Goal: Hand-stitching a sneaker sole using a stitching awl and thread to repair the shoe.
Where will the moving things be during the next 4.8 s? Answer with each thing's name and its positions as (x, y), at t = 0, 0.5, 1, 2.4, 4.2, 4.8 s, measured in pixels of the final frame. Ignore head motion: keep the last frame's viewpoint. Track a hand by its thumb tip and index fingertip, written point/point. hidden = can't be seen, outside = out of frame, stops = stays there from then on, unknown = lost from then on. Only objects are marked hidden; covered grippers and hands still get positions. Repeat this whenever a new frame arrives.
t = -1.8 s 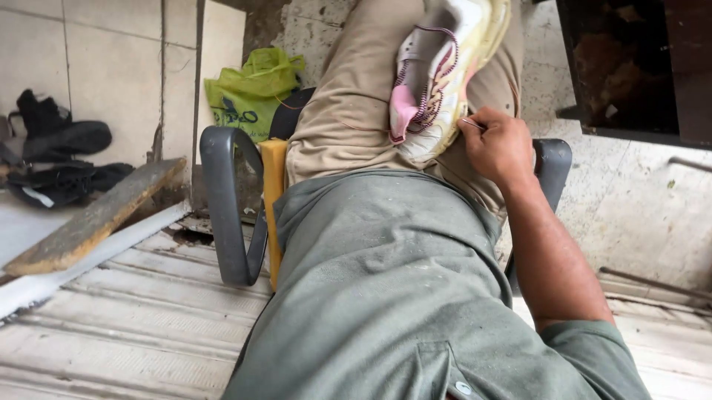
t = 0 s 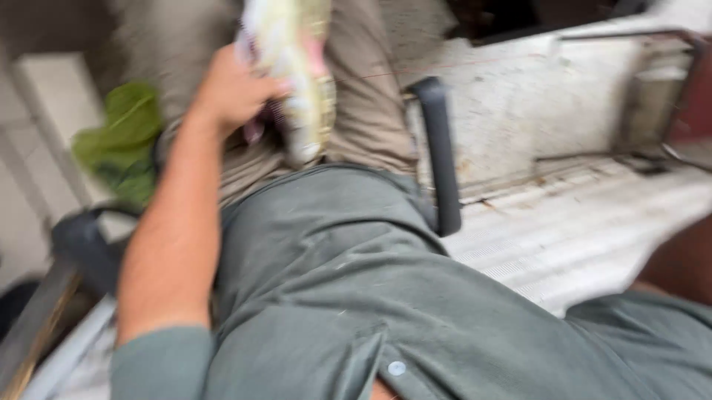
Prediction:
white and yellow sneaker with pink accents: (291, 69) (272, 59) (287, 60) (284, 52) (268, 63) (280, 72)
thin orange stitching thread: hidden (519, 75) (343, 72) (171, 76) hidden hidden
left hand: (289, 89)/(284, 55) (274, 100)/(272, 74) (286, 98)/(282, 83) (90, 153)/(30, 129) (281, 107)/(278, 77) (286, 125)/(276, 86)

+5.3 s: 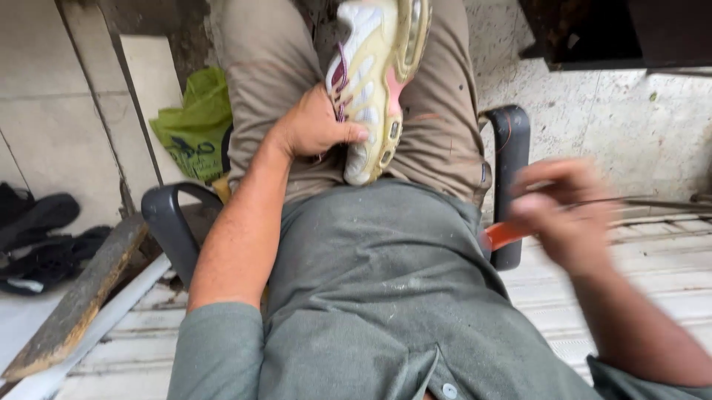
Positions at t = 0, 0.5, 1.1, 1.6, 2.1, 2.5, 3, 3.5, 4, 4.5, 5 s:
orange-handled stitching awl: (517, 228) (458, 165) (457, 155) (451, 149) (442, 146) (435, 144) (406, 138) (424, 133) (432, 145) (436, 149) (426, 139)
left hand: (369, 135)/(370, 88) (367, 140)/(367, 108) (369, 147)/(372, 100) (370, 148)/(373, 99) (368, 145)/(373, 105) (364, 148)/(372, 121) (363, 143)/(366, 121) (364, 137)/(373, 115) (361, 135)/(367, 111) stops
right hand: (519, 202)/(532, 184) (468, 186)/(455, 153) (488, 181)/(455, 154) (484, 164)/(450, 149) (464, 160)/(446, 144) (463, 172)/(438, 141) (432, 164)/(407, 136) (437, 156)/(420, 127) (457, 169)/(432, 141) (457, 175)/(425, 147) (443, 162)/(427, 140)

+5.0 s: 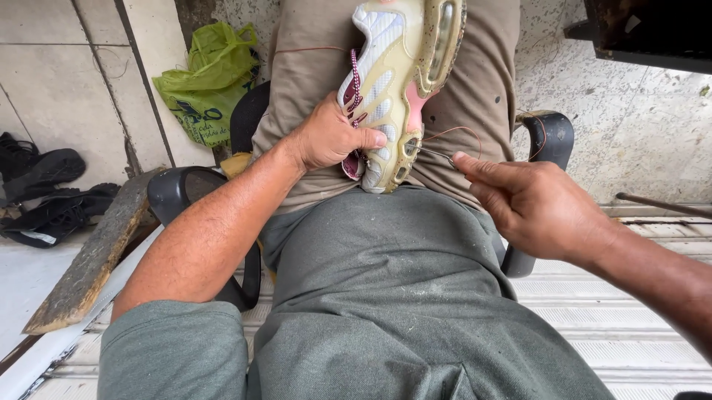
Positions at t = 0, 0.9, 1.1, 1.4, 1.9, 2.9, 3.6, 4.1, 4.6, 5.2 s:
orange-handled stitching awl: (458, 160) (452, 163) (452, 167) (466, 172) (446, 160) (441, 162) (522, 168) (529, 177) (520, 168) (524, 176)
thin orange stitching thread: (458, 129) (458, 129) (458, 129) (458, 129) (458, 129) (458, 129) (422, 126) (426, 127) (425, 123) (449, 114)
left hand: (386, 142)/(393, 117) (389, 140)/(395, 110) (389, 145)/(396, 112) (390, 142)/(398, 109) (394, 142)/(400, 111) (388, 142)/(395, 108) (391, 134)/(382, 106) (391, 138)/(383, 104) (391, 137)/(380, 99) (390, 136)/(386, 116)
right hand: (474, 190)/(459, 160) (481, 188)/(444, 164) (474, 193)/(447, 168) (480, 187)/(439, 165) (468, 193)/(445, 162) (458, 188)/(437, 159) (425, 150)/(433, 142) (425, 141)/(440, 145) (425, 138)/(440, 139) (443, 150)/(434, 145)

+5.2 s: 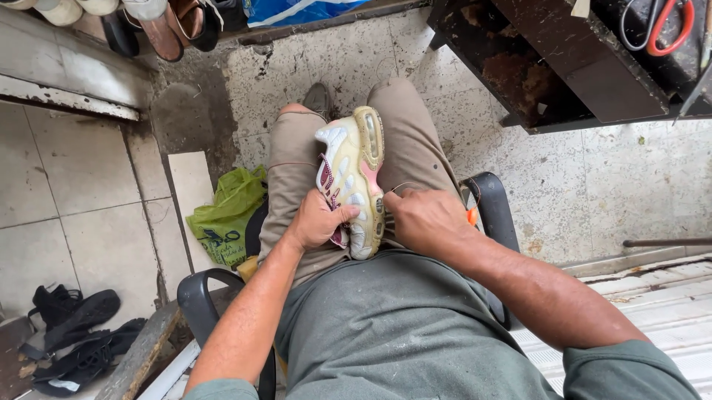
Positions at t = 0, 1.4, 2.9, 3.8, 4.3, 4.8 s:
white and yellow sneaker with pink accents: (354, 180) (361, 189) (365, 192) (364, 189) (365, 182) (365, 182)
orange-handled stitching awl: (469, 217) (487, 207) stops
thin orange stitching thread: (400, 186) (402, 199) (406, 196) (412, 186) stops
left hand: (362, 210)/(358, 198) (331, 208)/(335, 207) (343, 196)/(338, 207) (381, 220)/(370, 204) (377, 223)/(366, 197) (376, 221)/(361, 193)
right hand: (402, 210)/(396, 210) (405, 203)/(415, 207) stops

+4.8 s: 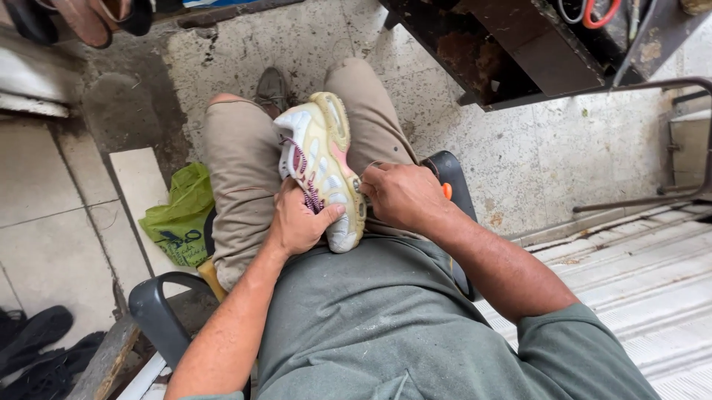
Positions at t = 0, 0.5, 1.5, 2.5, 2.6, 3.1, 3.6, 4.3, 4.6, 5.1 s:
white and yellow sneaker with pink accents: (323, 170) (315, 177) (313, 191) (306, 176) (300, 173) (300, 173) (311, 167) (309, 165) (312, 168) (306, 170)
orange-handled stitching awl: (445, 191) (445, 197) hidden (388, 234) stops
thin orange stitching thread: (372, 167) hidden hidden (354, 161) (354, 161) (356, 161) (378, 160) (348, 167) (348, 167) (339, 163)
left hand: (339, 209)/(322, 182) (341, 208)/(323, 206) (342, 203)/(320, 190) (319, 233)/(283, 187) (293, 228)/(268, 187) (328, 181)/(303, 159) (369, 209)/(315, 162) (366, 212)/(314, 165) (365, 213)/(314, 166) (327, 205)/(287, 162)

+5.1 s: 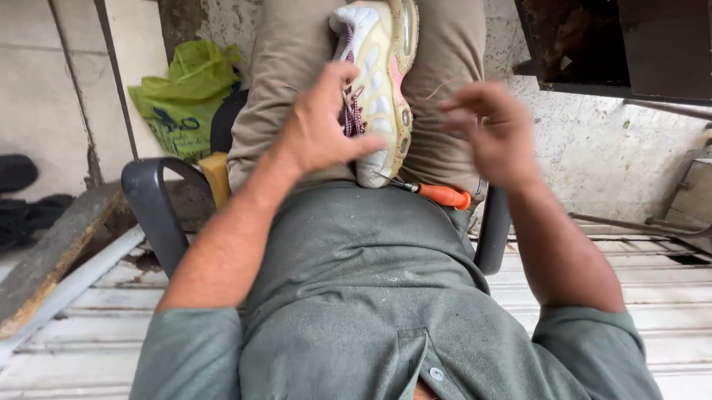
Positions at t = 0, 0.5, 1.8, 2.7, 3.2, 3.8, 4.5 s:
white and yellow sneaker with pink accents: (378, 89) (378, 89) (378, 89) (424, 100) (421, 93) stops
orange-handled stitching awl: (434, 192) (434, 192) (431, 190) (501, 145) (509, 207) (484, 187) (472, 169)
thin orange stitching thread: (436, 93) (433, 105) (475, 141) stops
left hand: (382, 138)/(354, 70) (74, 56)/(61, 63) (309, 47)/(293, 25) (393, 153)/(409, 127) (391, 150)/(404, 116) (386, 154)/(402, 125) (384, 154)/(403, 120)

